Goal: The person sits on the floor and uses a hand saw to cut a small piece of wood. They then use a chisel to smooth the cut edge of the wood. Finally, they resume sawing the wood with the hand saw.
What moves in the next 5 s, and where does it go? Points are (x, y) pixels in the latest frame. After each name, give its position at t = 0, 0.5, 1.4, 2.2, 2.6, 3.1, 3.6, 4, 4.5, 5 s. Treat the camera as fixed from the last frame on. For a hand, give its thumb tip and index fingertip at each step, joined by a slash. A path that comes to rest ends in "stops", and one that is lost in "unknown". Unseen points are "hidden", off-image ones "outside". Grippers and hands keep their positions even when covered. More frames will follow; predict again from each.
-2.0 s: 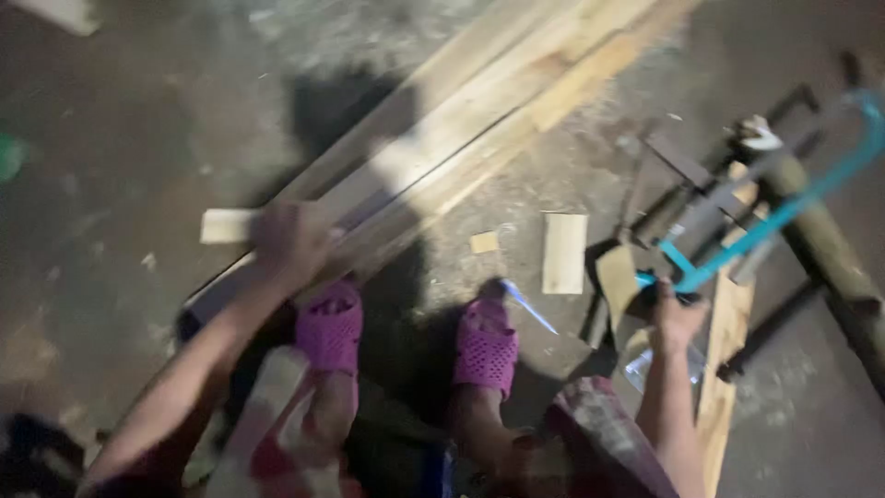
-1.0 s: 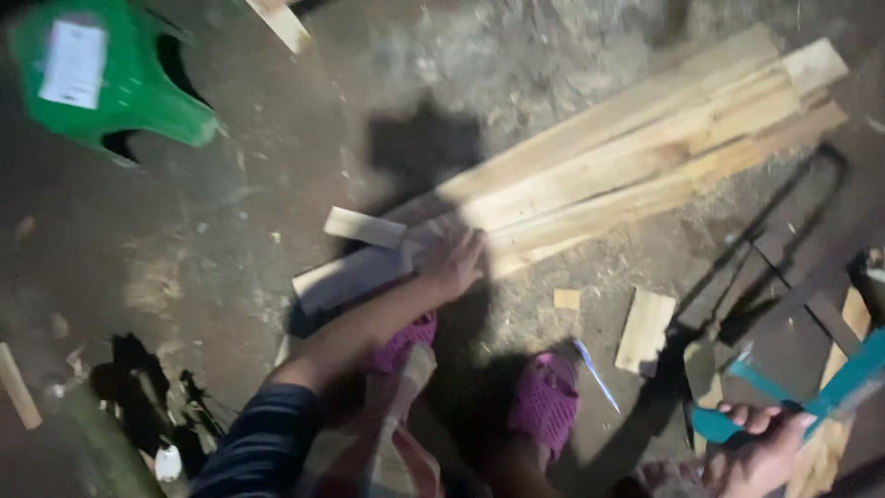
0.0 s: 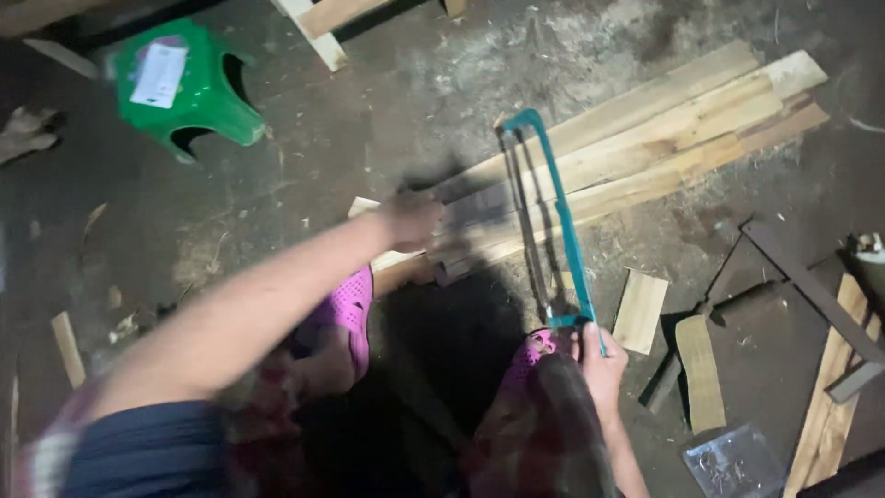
teal hacksaw: (557, 232) (537, 196) (538, 180) (520, 211) (502, 204) (506, 208) (517, 212) (527, 205) (528, 195) (531, 201)
narrow wooden plank: (560, 214) (548, 202) stops
left hand: (428, 236)/(431, 229) (500, 231)/(492, 198) (502, 201)/(493, 194) (505, 204)/(494, 193) (504, 209)/(493, 195) (506, 206)/(496, 191) stops
right hand: (591, 323)/(574, 343) (564, 277)/(548, 292) (556, 263)/(544, 281) (518, 294)/(526, 310) (511, 285)/(517, 299) (512, 286)/(517, 294) (524, 294)/(524, 314) (530, 285)/(524, 303) (533, 270)/(531, 287) (537, 274)/(536, 296)

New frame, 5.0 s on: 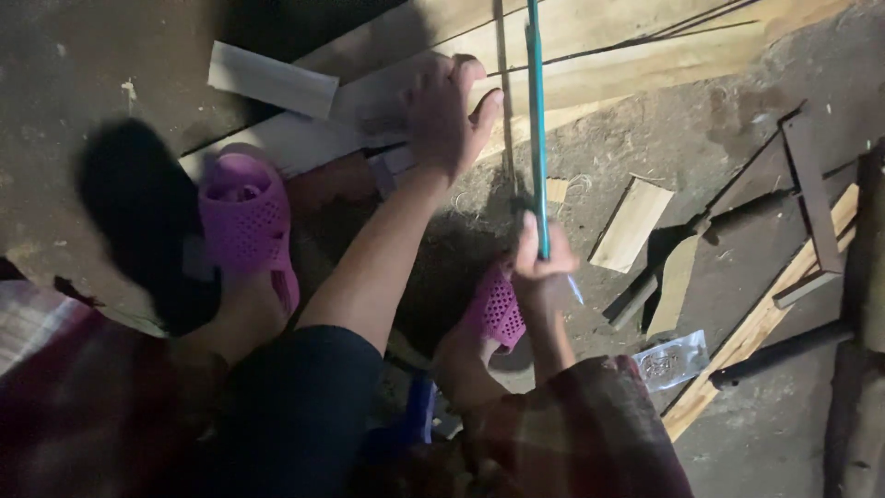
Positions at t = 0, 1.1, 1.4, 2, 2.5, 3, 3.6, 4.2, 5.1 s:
teal hacksaw: (535, 94) (534, 95) (532, 101) (533, 80) (534, 95) (534, 111) (539, 108) (534, 72) (535, 69)
right hand: (532, 221)/(525, 246) (527, 220)/(522, 237) (525, 213)/(521, 224) (522, 216)/(520, 224) (521, 236)/(516, 256) (528, 248)/(527, 269) (539, 228)/(540, 246) (532, 191)/(531, 208) (528, 192)/(526, 206)

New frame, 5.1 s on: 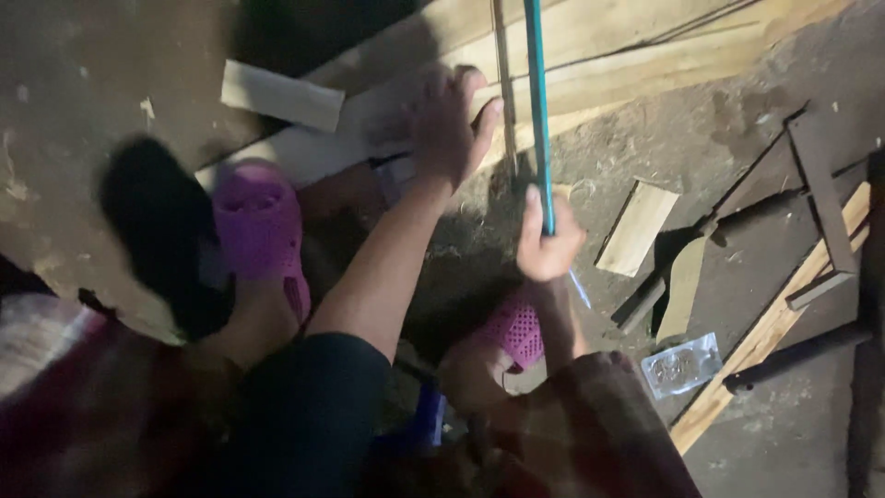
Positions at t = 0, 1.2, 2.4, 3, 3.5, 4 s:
teal hacksaw: (536, 76) (533, 104) (531, 125) (534, 100) (531, 92) (525, 83)
right hand: (533, 196)/(531, 210) (527, 227)/(521, 239) (525, 260)/(519, 257) (535, 227)/(535, 237) (528, 214)/(527, 225) (524, 197)/(526, 211)

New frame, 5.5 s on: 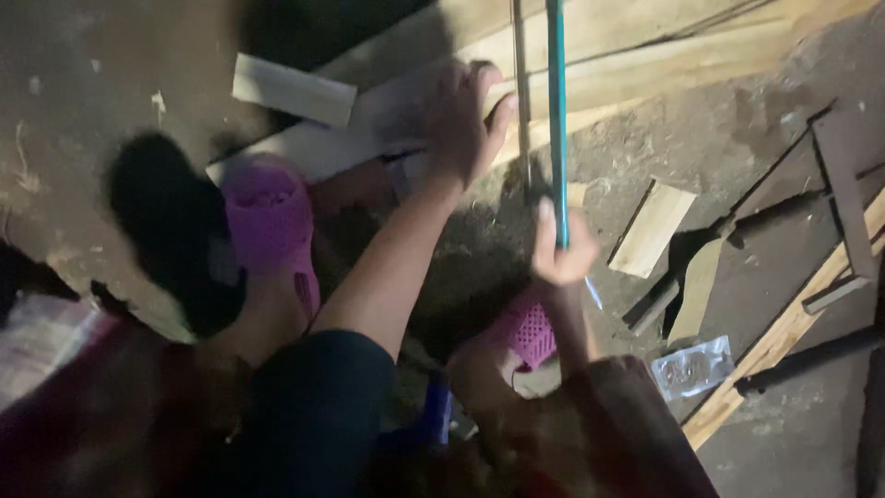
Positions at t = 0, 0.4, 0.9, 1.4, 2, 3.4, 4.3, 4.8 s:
teal hacksaw: (557, 83) (552, 82) (561, 72) (735, 189) (719, 202) (598, 115) (570, 106) (562, 105)
narrow wooden plank: (586, 83) (586, 85) (596, 82) (595, 106) (596, 119) (588, 110) (595, 99) (587, 98)
left hand: (513, 101)/(498, 82) (513, 100)/(496, 83) (508, 95)/(491, 86) (531, 142)/(520, 102) (525, 94)/(518, 103) (520, 156)/(510, 106) (521, 123)/(509, 105) (515, 127)/(503, 110)
right hand: (544, 210)/(542, 219) (545, 188)/(546, 205) (559, 181)/(556, 201) (684, 324)/(659, 328) (669, 349)/(640, 348) (609, 264)/(578, 280) (577, 246)/(561, 270) (570, 251)/(559, 267)

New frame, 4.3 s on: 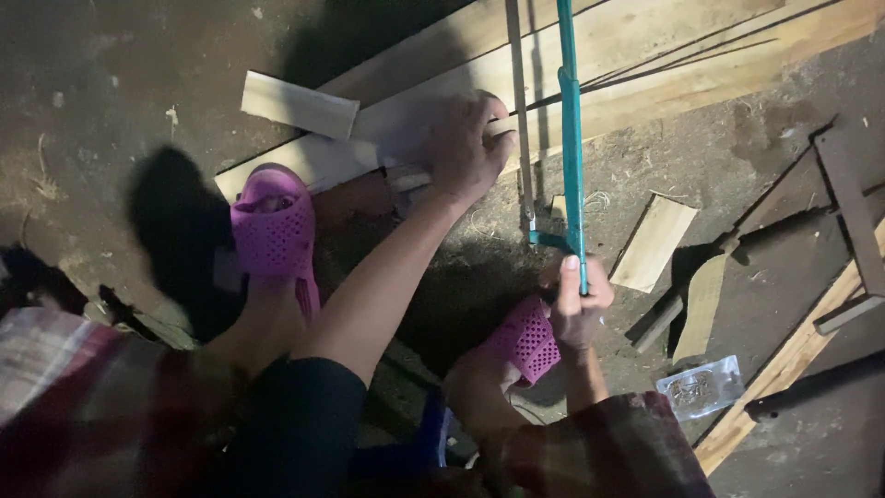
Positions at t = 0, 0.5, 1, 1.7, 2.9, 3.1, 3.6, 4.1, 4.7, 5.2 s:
teal hacksaw: (563, 118) (555, 117) (557, 113) (570, 114) (553, 135) (551, 115) (553, 115) (550, 112) (553, 153) (549, 158)
right hand: (571, 255)/(556, 279) (564, 260)/(554, 277) (564, 255)/(560, 279) (577, 252)/(569, 274) (559, 268)/(554, 287) (556, 227)/(554, 248) (555, 225)/(555, 242) (549, 231)/(556, 235) (561, 286)/(565, 275) (550, 291)/(552, 306)

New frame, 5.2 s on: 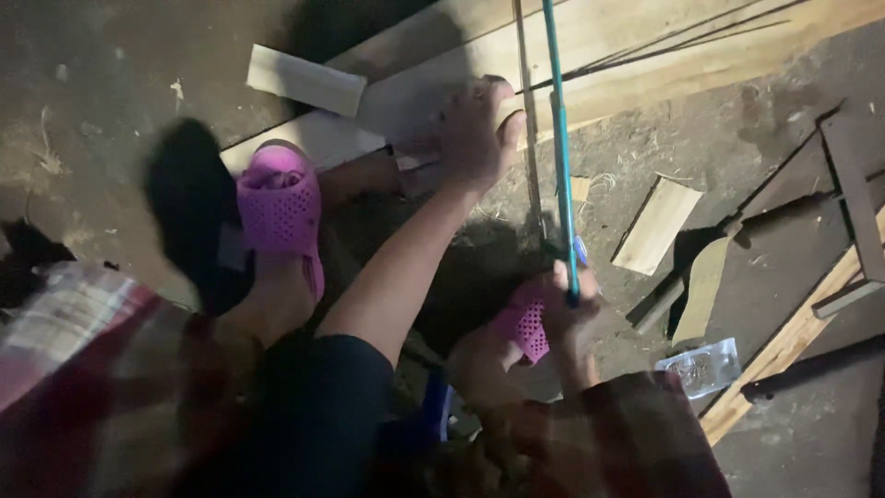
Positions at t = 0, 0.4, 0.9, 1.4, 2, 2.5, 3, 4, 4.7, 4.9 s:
teal hacksaw: (560, 136) (559, 118) (560, 127) (563, 131) (558, 103) (562, 93) (561, 84) (560, 73) (567, 132) (563, 79)
right hand: (558, 269)/(558, 284) (556, 245)/(561, 259) (563, 266)/(562, 260) (559, 266)/(555, 282) (579, 230)/(570, 227) (557, 207)/(557, 221) (559, 189)/(558, 200) (558, 183)/(560, 193) (566, 261)/(564, 283) (562, 181)/(563, 198)

